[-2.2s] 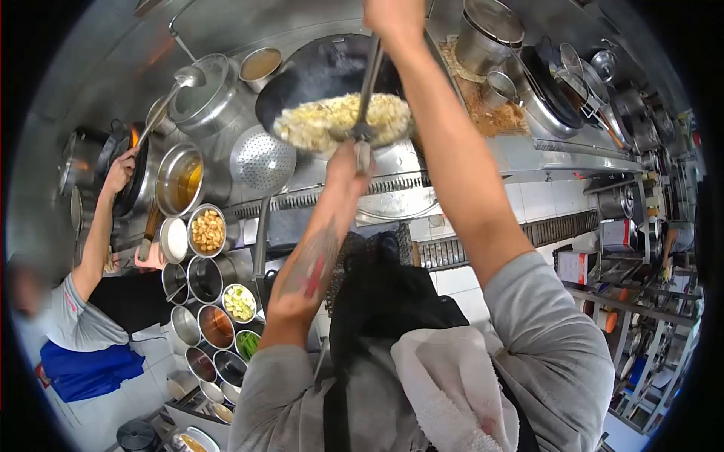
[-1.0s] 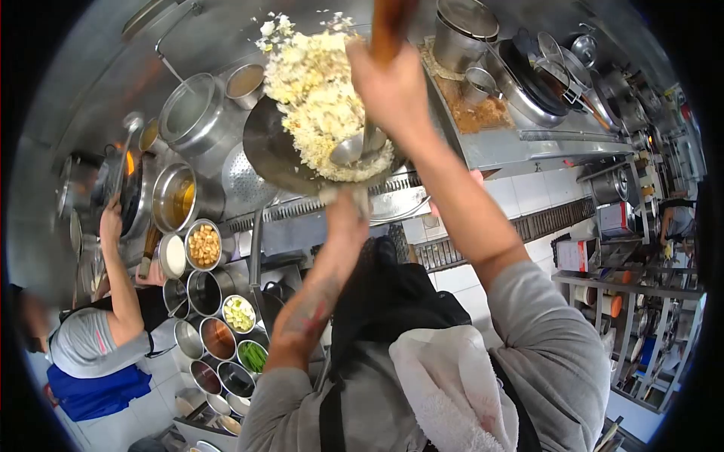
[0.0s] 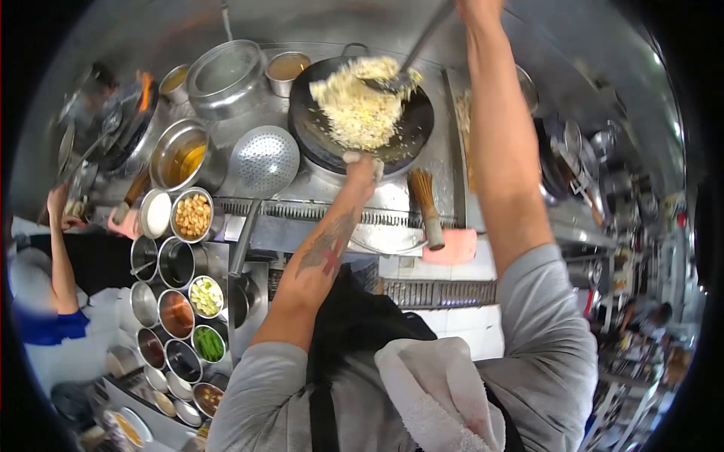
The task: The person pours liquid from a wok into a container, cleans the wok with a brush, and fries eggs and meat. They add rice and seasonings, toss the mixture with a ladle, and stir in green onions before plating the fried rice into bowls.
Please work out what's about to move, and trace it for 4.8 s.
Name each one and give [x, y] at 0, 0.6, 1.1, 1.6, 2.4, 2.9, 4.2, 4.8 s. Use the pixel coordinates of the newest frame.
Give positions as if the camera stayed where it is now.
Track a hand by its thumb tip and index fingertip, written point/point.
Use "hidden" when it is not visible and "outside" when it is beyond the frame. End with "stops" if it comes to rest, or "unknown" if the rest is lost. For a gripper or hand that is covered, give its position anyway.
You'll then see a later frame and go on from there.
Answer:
metal ladle with wooden handle: [421, 45] [380, 59] [384, 62] [384, 53] [424, 82] [434, 96] [398, 75] [405, 58]
folded beige cloth: [366, 163] [284, 241] [290, 244] [297, 245] [308, 238] [369, 164] [356, 163] [355, 165]
left hand: [368, 151]/[373, 155] [286, 242]/[294, 228] [293, 250]/[298, 229] [301, 244]/[307, 226] [310, 244]/[318, 224] [370, 143]/[372, 148] [359, 150]/[365, 154] [356, 151]/[363, 153]
right hand: outside outside/[402, 11] outside/[395, 12] outside/[402, 7] [443, 25]/[433, 38] [457, 39]/[455, 56] [430, 23]/[416, 34] [406, 2]/[404, 9]

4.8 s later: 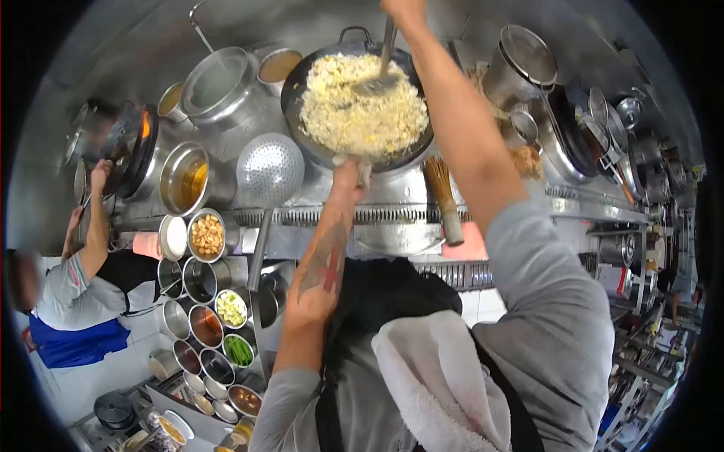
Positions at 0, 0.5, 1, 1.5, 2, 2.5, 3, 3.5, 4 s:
black wok: [358, 105] [356, 107] [355, 110] [351, 140] [360, 171] [359, 156] [352, 133] [357, 116] [353, 114]
metal ladle with wooden handle: [388, 45] [379, 44] [433, 82] [407, 161] [433, 192] [431, 178] [405, 134] [403, 34] [384, 67]
folded beige cloth: [358, 168] [357, 168] [359, 170] [365, 218] [370, 251] [374, 232] [373, 187] [369, 167] [285, 275]
left hand: [357, 153]/[364, 154] [355, 154]/[364, 156] [357, 152]/[365, 154] [363, 202]/[368, 206] [370, 233]/[374, 230] [366, 206]/[372, 207] [367, 186]/[373, 183] [365, 152]/[371, 154] [290, 270]/[289, 258]
right hand: outside outside outside/[449, 13] [415, 84]/[421, 119] [434, 152]/[430, 186] [435, 103]/[434, 142] [412, 53]/[410, 84] outside [407, 4]/outside

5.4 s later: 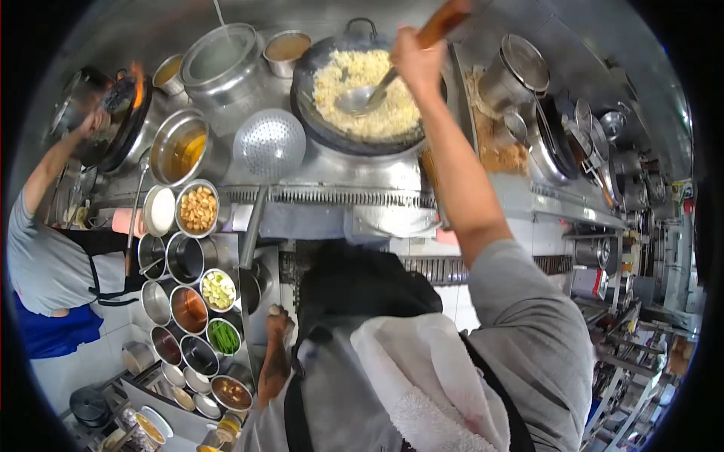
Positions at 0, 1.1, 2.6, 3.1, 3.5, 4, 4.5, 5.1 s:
black wok: [365, 93] [365, 93] [369, 85] [375, 87] [374, 90] [378, 98] [379, 110] [380, 113]
metal ladle with wooden handle: [396, 70] [436, 74] [393, 43] [380, 57] [436, 76] [423, 101] [428, 143] [453, 121]
folded beige cloth: [279, 314] [276, 297] [369, 145] [369, 146] [373, 148] [374, 161] [375, 190] [385, 170]
left hand: [288, 312]/[284, 312] [287, 300]/[284, 299] [370, 131]/[373, 134] [369, 133]/[375, 136] [373, 130]/[380, 136] [374, 154]/[380, 156] [375, 180]/[379, 177] [383, 151]/[386, 152]
right hand: [402, 25]/[401, 41] [467, 37]/[467, 51] outside [392, 2]/[394, 10] [441, 21]/[447, 44] [450, 56]/[438, 78] [446, 117]/[434, 141] [475, 44]/[463, 77]

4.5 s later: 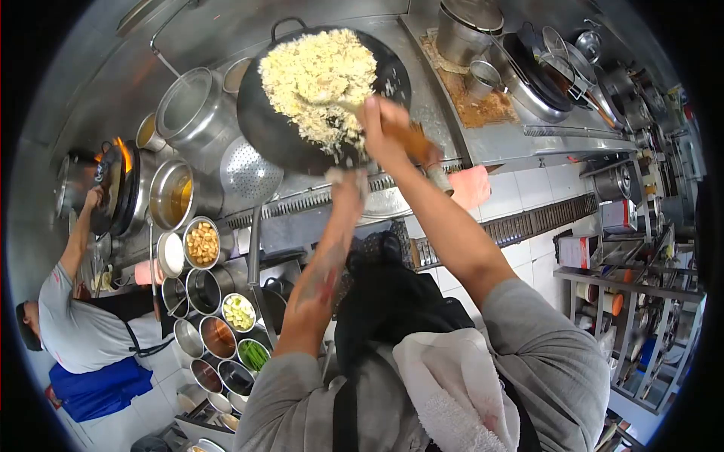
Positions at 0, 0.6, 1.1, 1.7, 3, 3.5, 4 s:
black wok: [322, 102] [312, 104] [310, 87] [298, 87] [313, 85] [323, 87] [317, 95]
metal ladle with wooden handle: [360, 113] [357, 81] outside [325, 34] [312, 34] [353, 50] [351, 73]
folded beige cloth: [351, 179] [344, 155] [342, 136] [282, 274] [343, 140] [347, 136] [348, 146]
left hand: [348, 168]/[351, 165] [335, 138]/[339, 138] [337, 121]/[344, 122] [285, 275]/[285, 262] [335, 121]/[344, 125] [338, 123]/[345, 122] [338, 131]/[345, 133]
right hand: [365, 82]/[367, 110] [341, 2]/[349, 37] unknown

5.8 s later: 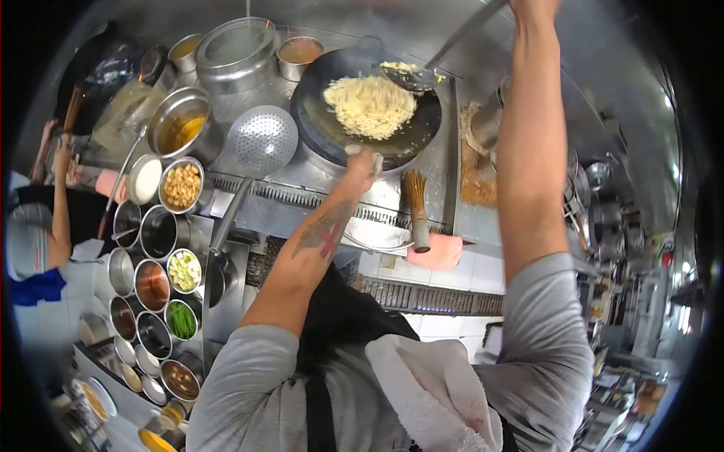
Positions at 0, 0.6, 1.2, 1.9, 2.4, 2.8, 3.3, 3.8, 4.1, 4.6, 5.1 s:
metal ladle with wooden handle: hidden [404, 56] [407, 78] [456, 92] [420, 165] [420, 165] [420, 165] [420, 165] hidden hidden hidden
folded beige cloth: hidden [270, 225] [390, 265] [340, 295] [341, 369] [372, 435] [363, 430] [324, 386] [326, 383] [311, 426] [280, 355]
small steel green onion bowl: hidden hidden hidden hidden outside outside outside [428, 99] [301, 139] outside outside

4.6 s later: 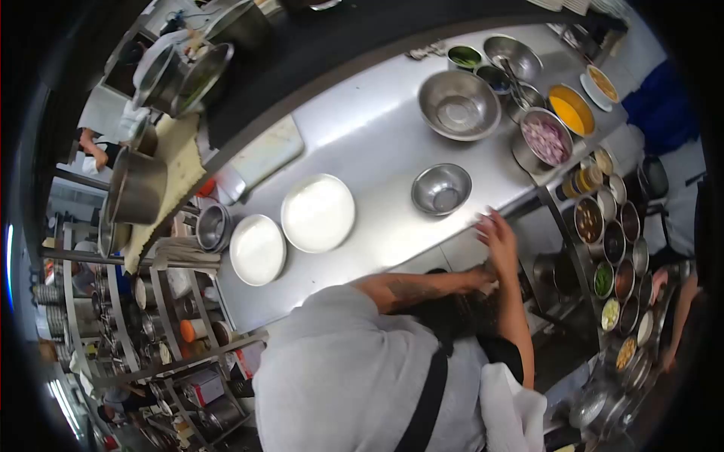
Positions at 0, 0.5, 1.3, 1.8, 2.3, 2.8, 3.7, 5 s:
folded beige cloth: [486, 282] [557, 353] outside outside outside outside [536, 437] outside
left hand: [504, 277]/[506, 277] [568, 351]/[559, 361] outside outside outside outside [536, 446]/[533, 447] outside
right hand: [488, 222]/[490, 214] outside outside outside outside outside outside outside

